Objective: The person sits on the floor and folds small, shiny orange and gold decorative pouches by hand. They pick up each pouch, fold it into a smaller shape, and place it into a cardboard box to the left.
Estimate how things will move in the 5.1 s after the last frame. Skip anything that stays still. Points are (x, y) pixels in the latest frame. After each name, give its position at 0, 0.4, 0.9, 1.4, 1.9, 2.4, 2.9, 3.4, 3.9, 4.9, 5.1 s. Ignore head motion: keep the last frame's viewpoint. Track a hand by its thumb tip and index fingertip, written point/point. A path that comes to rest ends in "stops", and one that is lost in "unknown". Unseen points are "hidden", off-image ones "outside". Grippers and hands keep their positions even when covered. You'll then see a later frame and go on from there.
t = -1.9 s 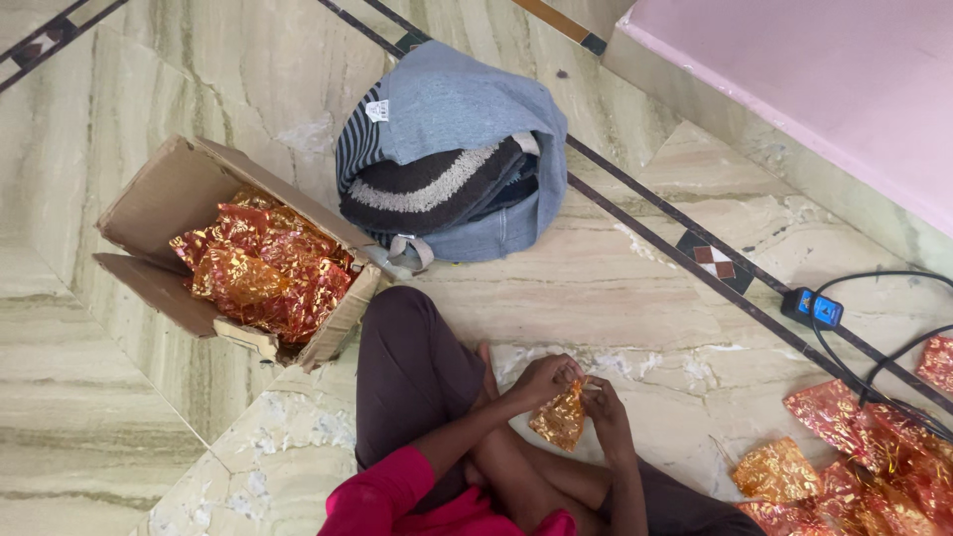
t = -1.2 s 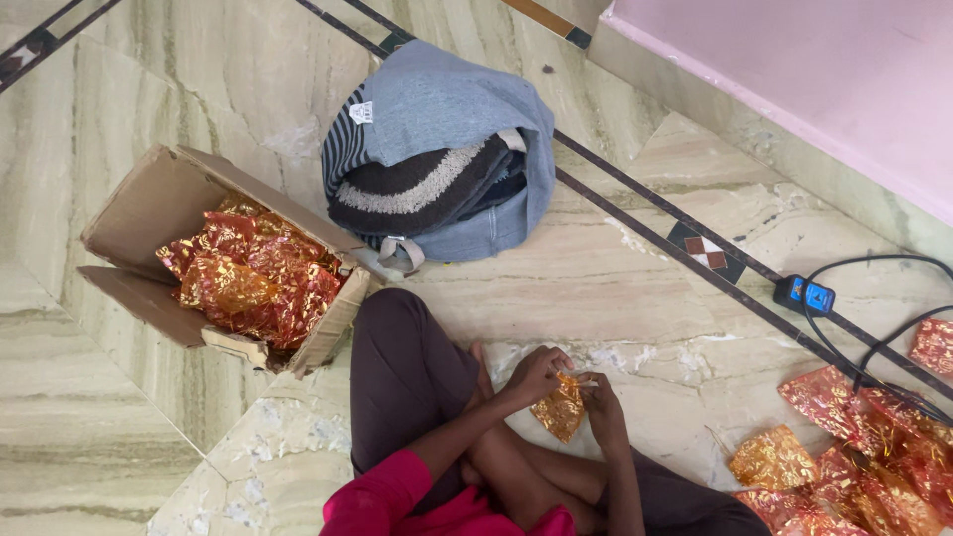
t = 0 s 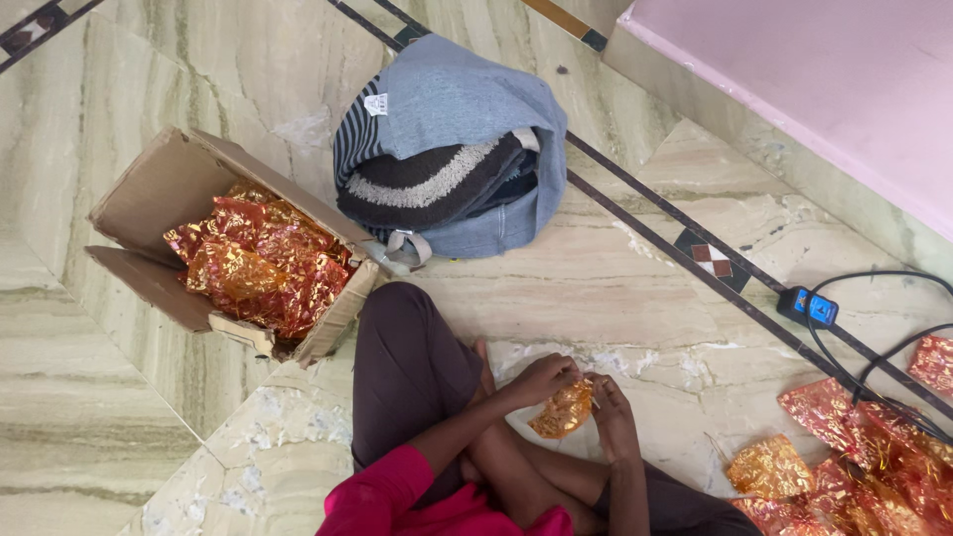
gold-orange shiny pouch: (564, 409) (582, 413) (582, 417) (567, 429) (569, 435) (590, 439) (593, 436) (600, 422) (604, 435) (558, 434) (559, 425)
left hand: (578, 378)/(574, 375) (586, 384)/(585, 386) (580, 374)/(584, 382) (587, 383)/(588, 392) (591, 399)/(588, 400) (591, 393)/(585, 404) (589, 394)/(595, 397) (584, 392)/(592, 388) (572, 394)/(586, 395) (586, 407)/(586, 404) (584, 394)/(578, 390)
right hand: (599, 384)/(587, 382) (607, 386)/(602, 389) (604, 384)/(588, 385) (591, 392)/(574, 392) (598, 391)/(589, 398) (605, 382)/(585, 390) (608, 382)/(590, 391) (619, 382)/(609, 392) (622, 389)/(613, 398) (615, 381)/(584, 400) (594, 388)/(576, 389)

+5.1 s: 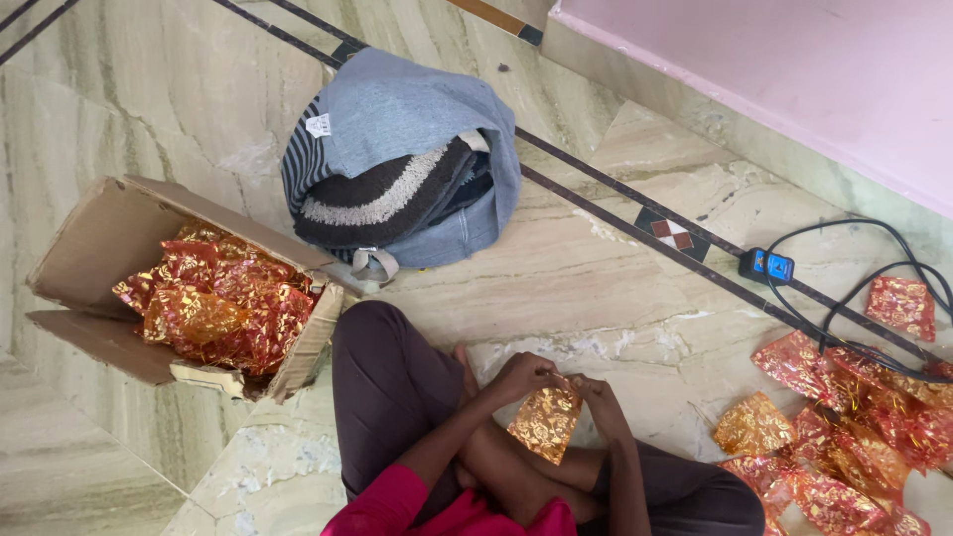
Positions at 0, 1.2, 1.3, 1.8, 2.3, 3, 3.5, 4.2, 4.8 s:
gold-orange shiny pouch: (546, 420) (576, 426) (571, 430) (579, 425) (543, 410) (546, 406) (551, 398) (555, 393) (558, 383)
left hand: (565, 385)/(560, 382) (567, 391)/(561, 399) (569, 387)/(557, 400) (568, 398)/(564, 404) (554, 370)/(547, 372) (537, 363)/(540, 353) (536, 367)/(545, 359) (530, 364)/(536, 361) (517, 354)/(527, 354)
right hand: (575, 378)/(559, 382) (579, 379)/(570, 388) (575, 381)/(568, 391) (578, 375)/(570, 392) (573, 388)/(563, 378) (576, 384)/(568, 372) (588, 375)/(582, 364) (596, 372)/(592, 364) (615, 372)/(612, 367)

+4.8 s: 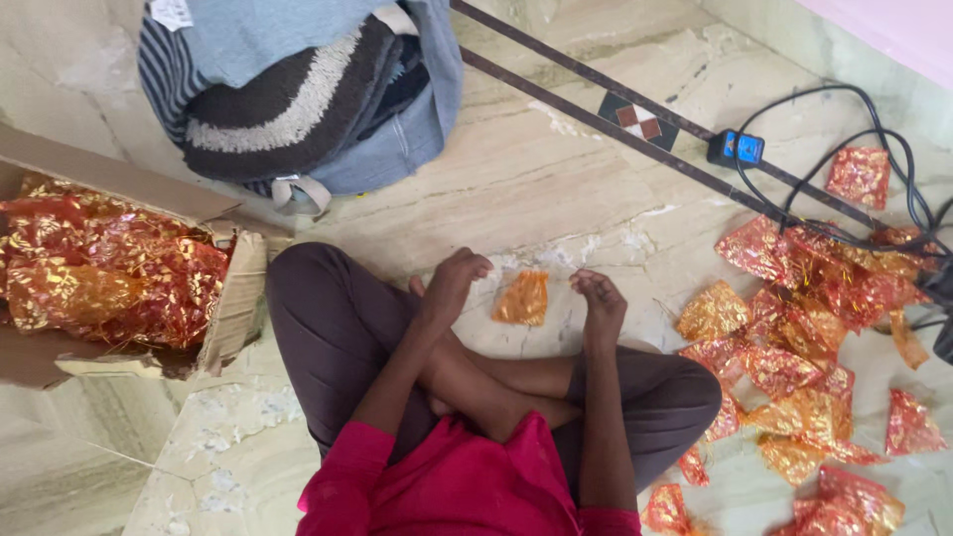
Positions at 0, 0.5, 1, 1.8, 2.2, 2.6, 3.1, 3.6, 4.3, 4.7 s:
gold-orange shiny pouch: (523, 299) (524, 289) (510, 287) (469, 269) (497, 303) (495, 287) (28, 295) (152, 241) stops
gold-orange shiny pouch: (713, 313) (713, 313) (713, 313) (713, 313) (713, 313) (713, 313) (713, 313) (626, 247) (549, 274) (547, 262)
left hand: (477, 272)/(488, 269) (475, 269)/(486, 268) (478, 261)/(474, 258) (455, 233)/(464, 239) (448, 243)/(470, 252) (464, 243)/(469, 250) (189, 233)/(158, 232) (485, 241)/(461, 211) (542, 249)/(548, 236) (542, 238)/(549, 228)
right hand: (582, 278)/(579, 271) (594, 278)/(591, 269) (576, 272)/(573, 264) (534, 288)/(526, 282) (557, 270)/(556, 260) (564, 277)/(573, 264) (734, 315)/(769, 299) (644, 263)/(650, 249) (563, 257)/(570, 247) (567, 258)/(574, 235)

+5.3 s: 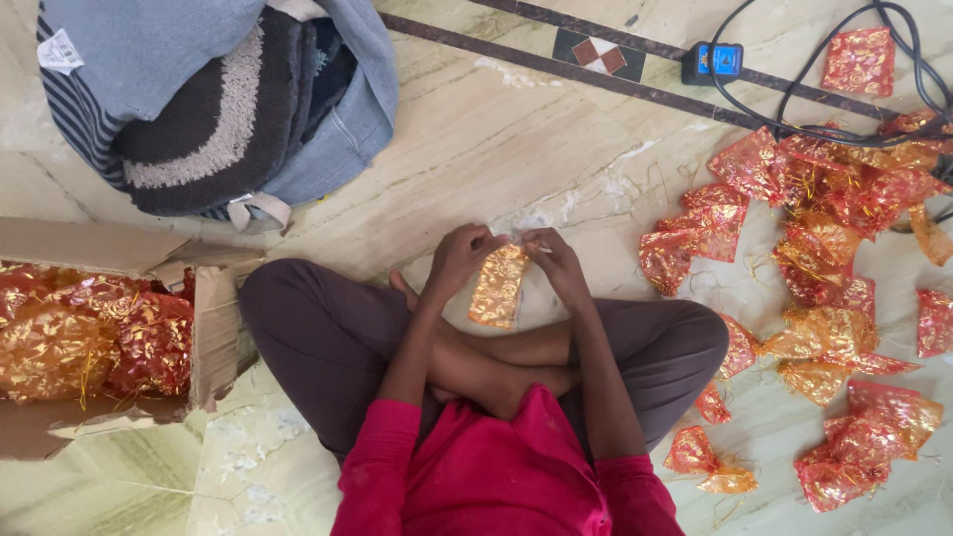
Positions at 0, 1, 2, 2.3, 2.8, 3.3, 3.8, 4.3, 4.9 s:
gold-orange shiny pouch: (497, 283) (494, 252) (444, 217) (333, 256) (70, 349) stops
red and gold shiny pouch: (707, 232) (707, 232) (707, 232) (707, 232) (707, 232) (603, 225) (497, 269) (514, 272) (520, 258)
left hand: (505, 241)/(486, 249) (482, 226)/(486, 212) (502, 228)/(495, 227) (385, 238)/(386, 227) outside (419, 250)/(408, 231) (497, 252)/(489, 241) (505, 256)/(494, 241) (497, 245)/(478, 233)
right hand: (529, 249)/(526, 244) (535, 239)/(533, 229) (519, 290)/(524, 274) (609, 279)/(637, 247) (699, 286)/(732, 254) (607, 248)/(614, 228) (536, 265)/(543, 246) (523, 255)/(531, 246) (540, 249)/(542, 231)

